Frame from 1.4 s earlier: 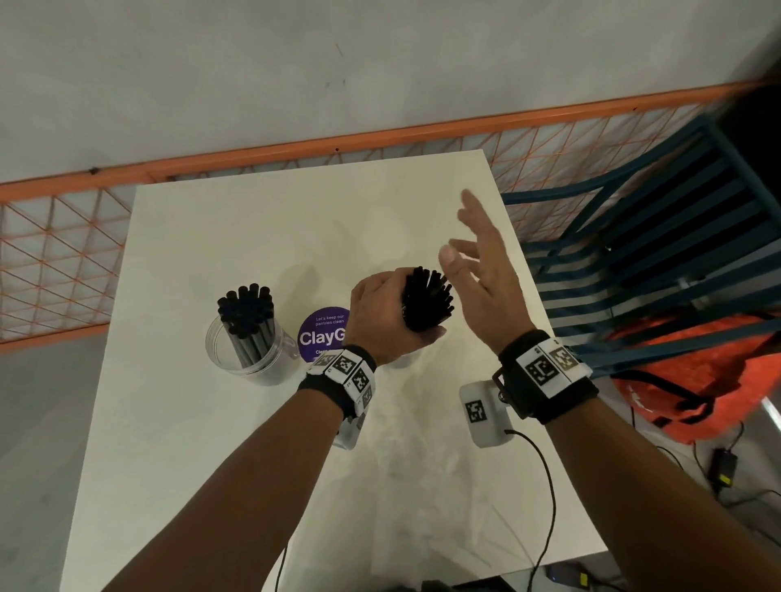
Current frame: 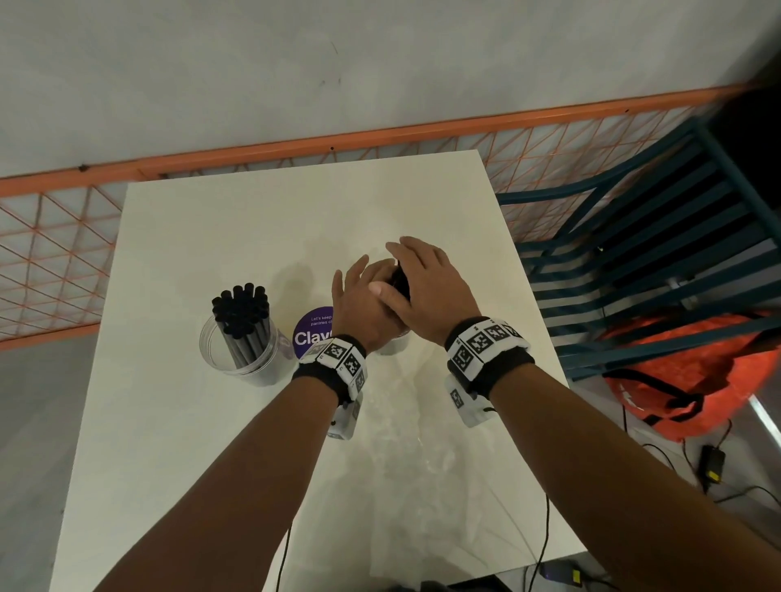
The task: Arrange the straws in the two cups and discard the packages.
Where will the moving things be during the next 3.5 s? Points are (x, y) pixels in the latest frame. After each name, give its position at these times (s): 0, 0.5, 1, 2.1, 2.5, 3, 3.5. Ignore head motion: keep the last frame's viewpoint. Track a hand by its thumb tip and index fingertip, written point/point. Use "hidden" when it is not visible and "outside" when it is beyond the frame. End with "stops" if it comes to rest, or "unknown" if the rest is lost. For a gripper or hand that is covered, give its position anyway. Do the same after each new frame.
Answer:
clear plastic straw packaging: (421, 476) (421, 476) (421, 476) (421, 476) (421, 476) (421, 476) (392, 517)
left hand: (414, 310)/(396, 262) (421, 304)/(407, 273) (436, 308)/(407, 269) (421, 301)/(402, 285) (436, 313)/(402, 268) (372, 415)/(358, 386) (407, 505)/(407, 468)
right hand: (375, 284)/(391, 247) (372, 272)/(396, 250) (415, 236)/(417, 223) (388, 266)/(413, 237) (403, 243)/(421, 220) (503, 335)/(505, 329) (396, 486)/(395, 448)

